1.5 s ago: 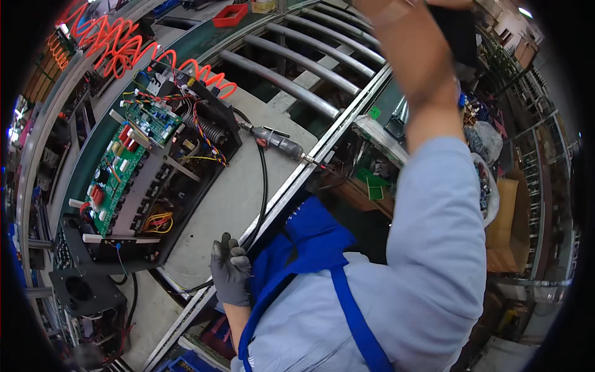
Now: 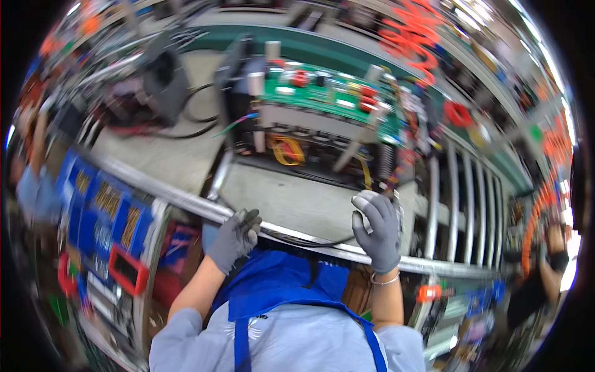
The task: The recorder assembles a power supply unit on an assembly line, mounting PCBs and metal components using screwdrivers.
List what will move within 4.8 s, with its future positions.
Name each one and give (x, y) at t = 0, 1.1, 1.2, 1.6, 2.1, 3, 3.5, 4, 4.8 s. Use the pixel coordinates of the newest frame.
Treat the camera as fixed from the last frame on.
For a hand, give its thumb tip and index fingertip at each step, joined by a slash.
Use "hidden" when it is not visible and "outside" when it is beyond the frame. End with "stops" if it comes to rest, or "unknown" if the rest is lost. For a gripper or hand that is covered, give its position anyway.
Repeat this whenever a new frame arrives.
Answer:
long silver metal bar: hidden hidden hidden hidden hidden hidden (102, 344) (94, 343) (117, 220)
long silver metal bar: hidden hidden hidden hidden hidden hidden (104, 336) (96, 337) (158, 162)
left hand: (239, 212)/(252, 214) (135, 368)/outside (133, 365)/outside (140, 350)/(137, 354) (127, 361)/(129, 367) (127, 351)/(126, 357) (121, 360)/(119, 364) (106, 367)/(110, 371) (189, 259)/(195, 255)
right hand: (361, 217)/(359, 202) (285, 215)/(278, 204) (286, 215)/(279, 204) (297, 217)/(290, 207) (296, 214)/(290, 204) (302, 216)/(296, 205) (301, 218)/(294, 207) (302, 225)/(296, 215) (164, 224)/(167, 213)

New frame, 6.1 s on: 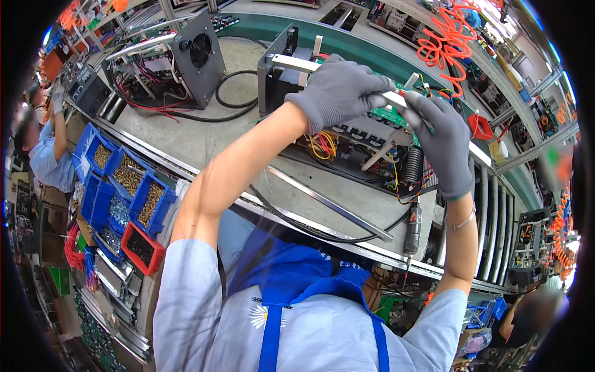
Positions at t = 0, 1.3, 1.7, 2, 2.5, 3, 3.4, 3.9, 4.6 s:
long silver metal bar: (390, 97) (388, 92) (381, 95) (377, 95) (380, 92) (368, 84) stops
left hand: (381, 105)/(388, 91) (371, 90)/(375, 77) (367, 96)/(371, 82) (368, 97)/(375, 85) (373, 102)/(378, 71) (131, 181)/(126, 172) (139, 177)/(133, 172) (128, 177)/(125, 169) (133, 182)/(133, 184)
right hand: (408, 116)/(412, 97) (423, 163)/(437, 161) (400, 201)/(407, 198) (401, 216)/(414, 199) (382, 231)/(385, 213) (349, 218)/(346, 202) (325, 221)/(325, 204) (330, 226)/(334, 211) (301, 224)/(300, 207)

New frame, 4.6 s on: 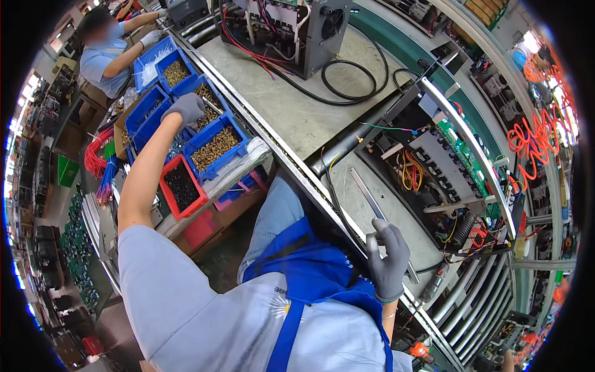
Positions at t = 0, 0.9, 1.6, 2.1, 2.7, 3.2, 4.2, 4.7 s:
long silver metal bar: (478, 147) (478, 147) (482, 159) (488, 162) (483, 168) (483, 166) (478, 163) (477, 159)
left hand: (201, 113)/(200, 114) (376, 191)/(380, 193) (361, 198)/(367, 199) (410, 198)/(414, 180) (495, 193)/(517, 186) (492, 189)/(503, 189) (493, 193)/(501, 192) (494, 196)/(501, 195)
right hand: (371, 239)/(377, 224) (398, 187)/(404, 184) (446, 116)/(459, 119) (418, 209)/(422, 191) (492, 218)/(494, 215) (490, 203)/(499, 207) (496, 207)/(507, 206) (496, 202)/(505, 204)

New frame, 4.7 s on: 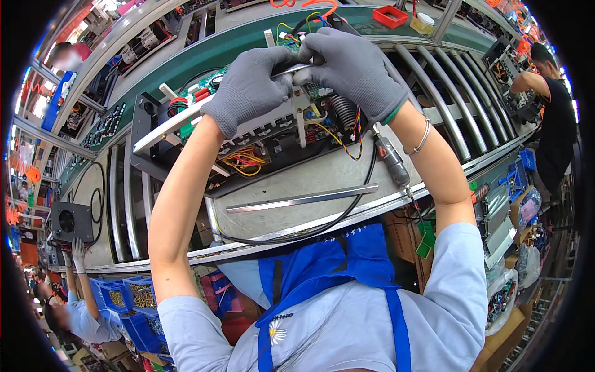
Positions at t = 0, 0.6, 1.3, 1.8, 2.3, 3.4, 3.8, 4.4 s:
pneumatic screwdriver with orange coiled hose: (391, 161) (391, 161) (417, 154) (450, 197) (359, 198) (399, 229) (356, 239) (259, 236)
left hand: (290, 77)/(298, 61) (295, 78)/(294, 61) (308, 67)/(297, 47) (199, 252)/(186, 245) (199, 335)/(197, 336) (254, 214)/(262, 201) (236, 211)/(255, 204) (200, 218)/(216, 209)
right hand: (302, 74)/(313, 57) (354, 100)/(354, 78) (415, 146)/(407, 131) (441, 204)/(449, 175) (331, 203)/(329, 182) (425, 264)/(476, 198) (382, 278)/(435, 191) (276, 254)/(243, 174)

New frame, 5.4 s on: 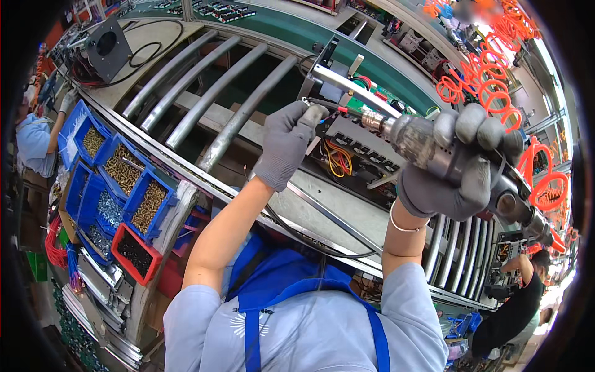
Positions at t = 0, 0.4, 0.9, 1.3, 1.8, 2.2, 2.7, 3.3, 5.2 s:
long silver metal bar: (389, 110) (389, 110) (389, 110) (389, 110) (389, 110) (389, 110) (389, 110) (389, 110) (393, 123)
pneumatic screwdriver with orange coiled hose: (451, 163) (454, 113) (436, 34) outside outside (450, 46) (469, 300) (467, 295) (535, 216)
green ground wire: (316, 113) (327, 88) (329, 82) (326, 82) (322, 81) (331, 96) stops
left hand: (318, 110)/(326, 115) (337, 98)/(332, 101) (349, 104)/(324, 101) (354, 100)/(328, 97) (350, 100)/(324, 98) (296, 122)/(304, 119) (386, 206)/(383, 217) (383, 204)/(385, 214) (464, 203)/(463, 171)
right hand: (479, 177)/(526, 137) (475, 111)/(508, 72) (429, 3)/outside outside outside outside (474, 309)/(492, 286) (468, 311)/(503, 277) (543, 220)/(548, 210)

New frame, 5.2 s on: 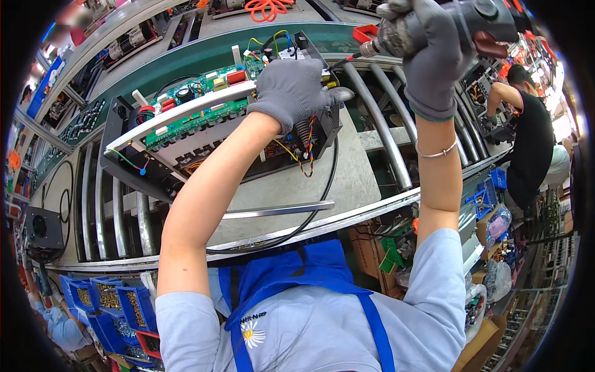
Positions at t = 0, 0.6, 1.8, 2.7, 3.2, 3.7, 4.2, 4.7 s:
pneumatic screwdriver with orange coiled hose: (437, 28) (373, 3) (434, 260) (331, 240) (337, 236) (328, 231) stops
left hand: (347, 98)/(322, 66) (349, 100)/(308, 81) (308, 160)/(303, 144) (279, 170)/(276, 164) (259, 106)/(272, 118) (247, 113)/(261, 122) (237, 112)/(255, 119) (247, 115)/(264, 117)
right hand: (459, 21)/(449, 0) outside (441, 279)/(442, 231) (343, 245)/(309, 231) (356, 257)/(317, 207) (326, 257)/(311, 191) (325, 254)/(307, 190) (338, 251)/(308, 191)

